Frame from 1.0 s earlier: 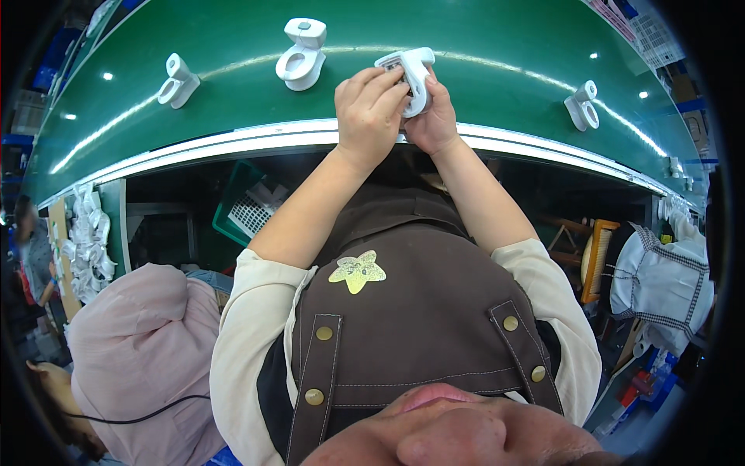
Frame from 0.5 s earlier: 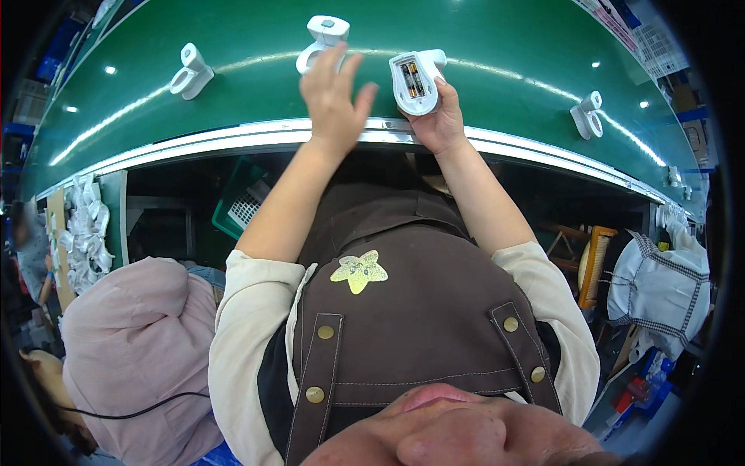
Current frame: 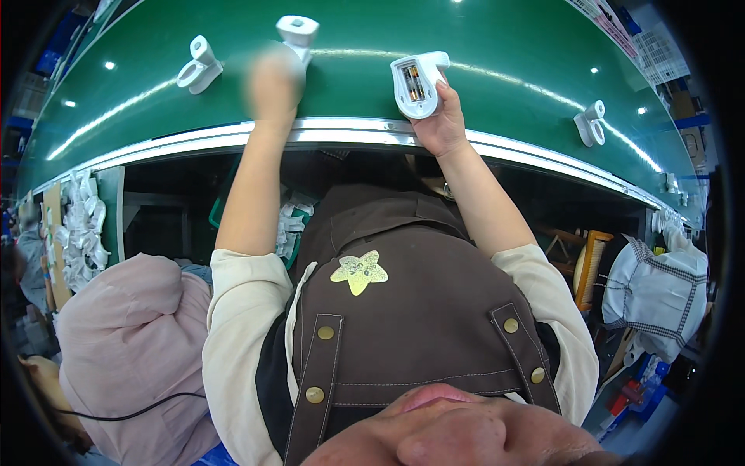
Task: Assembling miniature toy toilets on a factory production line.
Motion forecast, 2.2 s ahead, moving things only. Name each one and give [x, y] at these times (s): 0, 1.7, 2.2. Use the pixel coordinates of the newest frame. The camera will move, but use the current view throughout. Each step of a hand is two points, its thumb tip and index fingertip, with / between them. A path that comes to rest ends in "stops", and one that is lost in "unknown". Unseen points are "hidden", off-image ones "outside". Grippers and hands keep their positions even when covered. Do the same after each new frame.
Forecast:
white miniature toy toilet: [418, 84] [457, 77] [465, 75]
left hand: [293, 73]/[288, 53] [395, 93]/[398, 81] [418, 92]/[416, 89]
right hand: [441, 80]/[425, 59] [472, 70]/[473, 57] [484, 68]/[478, 55]

